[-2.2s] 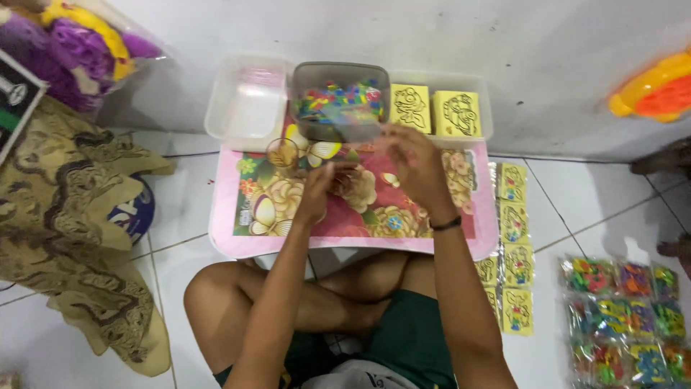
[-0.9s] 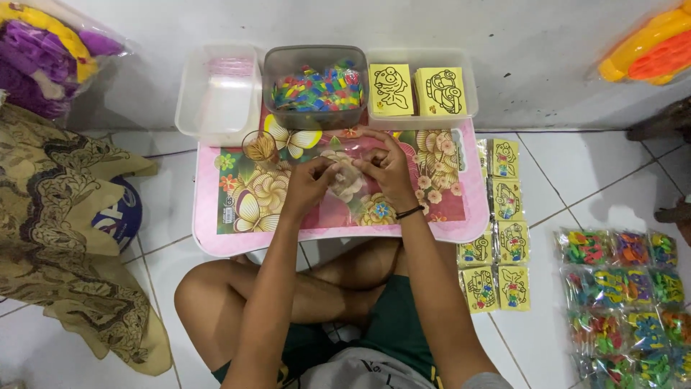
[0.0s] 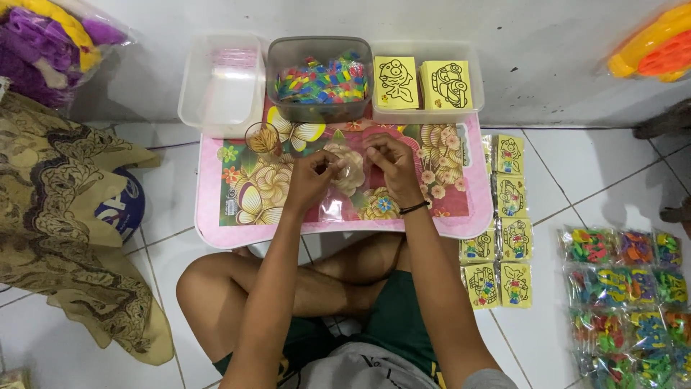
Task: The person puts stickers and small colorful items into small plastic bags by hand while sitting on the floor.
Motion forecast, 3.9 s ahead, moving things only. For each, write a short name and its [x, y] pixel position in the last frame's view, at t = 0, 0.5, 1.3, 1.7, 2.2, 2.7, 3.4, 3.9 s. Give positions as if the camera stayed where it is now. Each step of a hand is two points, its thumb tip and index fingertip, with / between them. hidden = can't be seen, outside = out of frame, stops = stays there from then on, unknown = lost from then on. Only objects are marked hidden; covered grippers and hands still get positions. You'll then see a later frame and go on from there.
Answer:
clear plastic bag: [345, 182] [350, 179] [349, 173] [376, 149] [375, 142] [347, 175] [355, 161] [364, 169]
left hand: [345, 162]/[342, 168] [340, 162]/[344, 167] [329, 148]/[336, 161] [383, 169]/[372, 152] [359, 162]/[362, 137] [346, 156]/[347, 161] [349, 156]/[351, 164] [359, 169]/[358, 177]
right hand: [366, 149]/[363, 146] [377, 141]/[373, 137] [381, 140]/[380, 149] [403, 167]/[355, 130] [371, 141]/[360, 128] [361, 150]/[360, 152] [371, 141]/[372, 151] [379, 138]/[377, 141]

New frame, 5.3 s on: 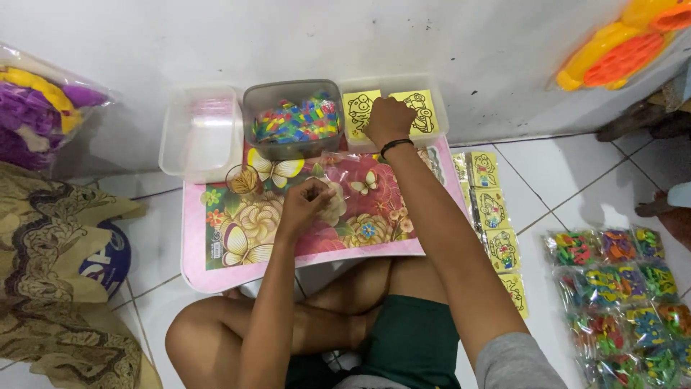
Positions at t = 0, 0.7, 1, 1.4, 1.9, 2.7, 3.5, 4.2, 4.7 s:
clear plastic bag: [341, 179] [337, 177] [335, 175] [337, 176] [338, 180] [347, 202] stops
yellow fish picture card: [361, 112] [397, 110] [390, 155] [401, 159] [406, 147] [376, 165] [369, 177] [359, 187] [362, 185]
left hand: [335, 192]/[329, 196] [333, 191]/[328, 196] [331, 186]/[329, 196] [332, 194]/[327, 196] [334, 190]/[332, 203] [342, 200]/[338, 210] [336, 195]/[343, 200] stops
right hand: [376, 122]/[382, 123] [396, 124]/[422, 104] [402, 159]/[419, 136] [411, 162]/[428, 143] [415, 149]/[418, 160] [388, 158]/[390, 157] [383, 160]/[381, 150] [370, 169]/[368, 172] [367, 186]/[369, 169]

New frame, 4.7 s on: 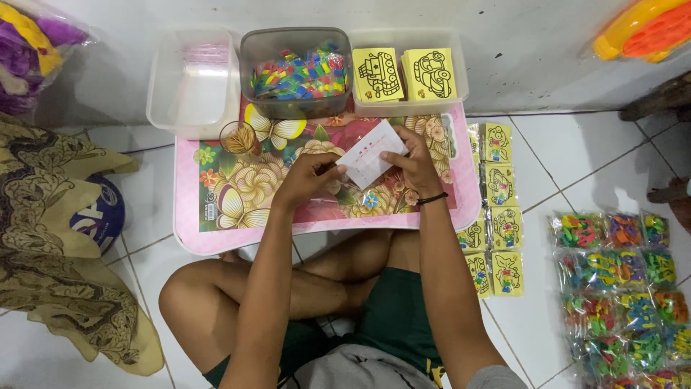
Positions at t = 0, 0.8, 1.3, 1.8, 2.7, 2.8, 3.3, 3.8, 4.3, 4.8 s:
clear plastic bag: [358, 169] [356, 135] [361, 134] [358, 134] [359, 135] [359, 135] [357, 136] [364, 148] stops
yellow fish picture card: [371, 153] [381, 139] [386, 137] [378, 132] [357, 135] [355, 135] [341, 138] [353, 155] [350, 161] [350, 161]
left hand: [345, 170]/[347, 174] [284, 135]/[328, 129] [315, 137]/[322, 122] [327, 150]/[320, 129] [335, 156]/[334, 148] [333, 154]/[331, 145] [332, 154]/[330, 147] [319, 149]/[336, 151] [342, 166]/[341, 148] [340, 166]/[338, 142]
right hand: [377, 155]/[380, 137] [400, 153]/[395, 144] [386, 145]/[407, 142] [393, 138]/[415, 115] [386, 135]/[392, 130] [385, 136]/[390, 132] [375, 147]/[373, 138] [385, 141]/[380, 133] [388, 139]/[383, 140] [399, 127]/[390, 140]

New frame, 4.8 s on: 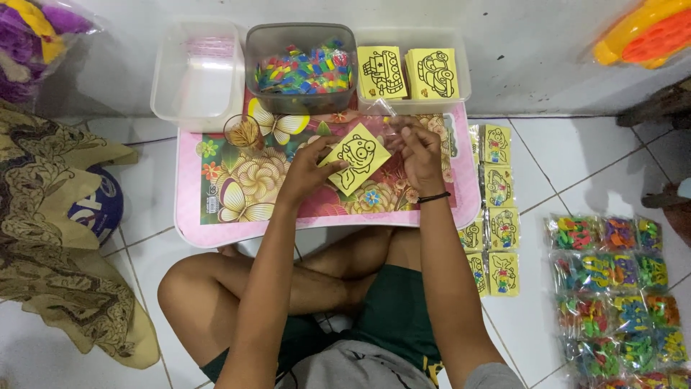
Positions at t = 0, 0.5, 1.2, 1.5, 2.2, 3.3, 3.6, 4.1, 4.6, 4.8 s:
clear plastic bag: [365, 148] [353, 144] [329, 145] [331, 150] [318, 161] [331, 147] [332, 148] [332, 149] [331, 148] [334, 156]
yellow fish picture card: [354, 159] [342, 158] [320, 158] [320, 159] [317, 161] [321, 160] [321, 159] [322, 160] [321, 159] [322, 166]
small packet of colorful pieces: hidden hidden hidden hidden hidden [326, 56] [327, 59] [326, 68] [366, 76] [367, 114]
left hand: [345, 164]/[342, 140] [333, 160]/[332, 139] [315, 161]/[310, 139] [312, 163]/[308, 140] [312, 166]/[310, 142] [314, 167]/[310, 144] [314, 166]/[311, 143] [316, 167]/[311, 147] [312, 163]/[308, 141] [313, 169]/[310, 146]
right hand: [405, 127]/[395, 139] [417, 120]/[407, 119] [405, 90]/[414, 80] [312, 68]/[308, 63] [278, 75]/[285, 84] [324, 63]/[329, 51] [321, 57]/[324, 51] [322, 68]/[323, 62] [367, 71]/[368, 62] [374, 111]/[372, 101]

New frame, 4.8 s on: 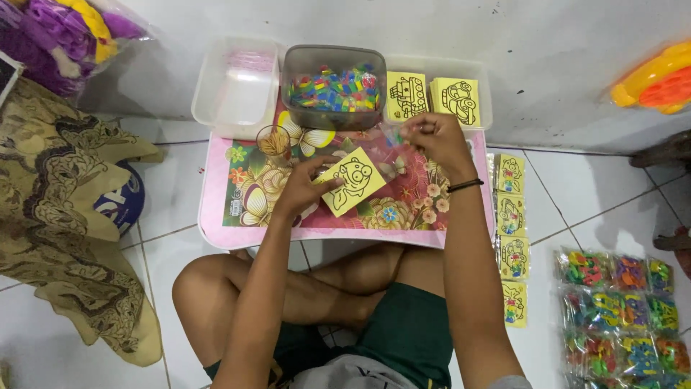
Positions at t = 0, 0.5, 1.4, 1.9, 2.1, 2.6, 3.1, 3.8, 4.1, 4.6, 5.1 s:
clear plastic bag: [362, 172] [358, 182] [357, 185] [361, 182] [359, 185] [360, 187] [359, 189] [363, 188] [363, 184] [362, 182] [356, 170]
small packet of colorful pieces: [397, 135] [380, 163] [358, 180] [357, 174] [348, 176] [347, 179] [343, 178] [342, 175] [345, 172] [343, 171] [334, 163]
left hand: [340, 183]/[340, 161] [343, 188]/[344, 166] [344, 185]/[347, 160] [340, 171]/[346, 156] [337, 179]/[341, 174] [338, 174]/[339, 172] [339, 179]/[342, 170] [332, 176]/[341, 168] [333, 176]/[343, 162] [334, 173]/[341, 162] [323, 164]/[329, 152]
right hand: [405, 134]/[403, 124] [383, 160]/[386, 153] [368, 169]/[382, 154] [357, 174]/[368, 164] [354, 174]/[366, 167] [358, 184]/[360, 170] [357, 182]/[361, 173] [356, 178]/[361, 176] [364, 171]/[366, 174] [358, 170]/[367, 174] [410, 144]/[398, 144]

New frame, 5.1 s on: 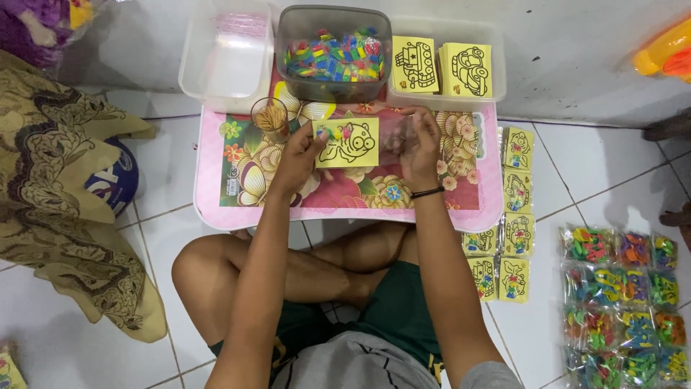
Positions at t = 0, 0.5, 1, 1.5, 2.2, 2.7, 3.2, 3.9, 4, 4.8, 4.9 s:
clear plastic bag: [358, 142] [356, 140] [371, 124] [371, 124] [357, 133] [356, 134] [355, 134] [354, 142] [354, 143] [360, 139] [360, 139]
thin wooden stick: hidden hidden hidden hidden [439, 99] [395, 126] [371, 133] [366, 139] stops
left hand: [323, 135]/[329, 122] [319, 133]/[322, 122] [317, 149]/[321, 131] [320, 144]/[322, 123] [319, 128]/[326, 123] [319, 125]/[328, 117] [317, 128]/[326, 122] [317, 129]/[324, 123] [317, 129]/[324, 123] [328, 136]/[332, 119] [328, 137]/[330, 120]
right hand: [417, 111]/[404, 112] [410, 98]/[418, 84] [283, 132]/[275, 115] [281, 125]/[278, 124] [443, 100]/[447, 97] [387, 143]/[391, 135] [373, 139]/[377, 130] [372, 147]/[375, 140] [372, 148]/[375, 144] [367, 142]/[372, 135] [366, 139]/[371, 133]

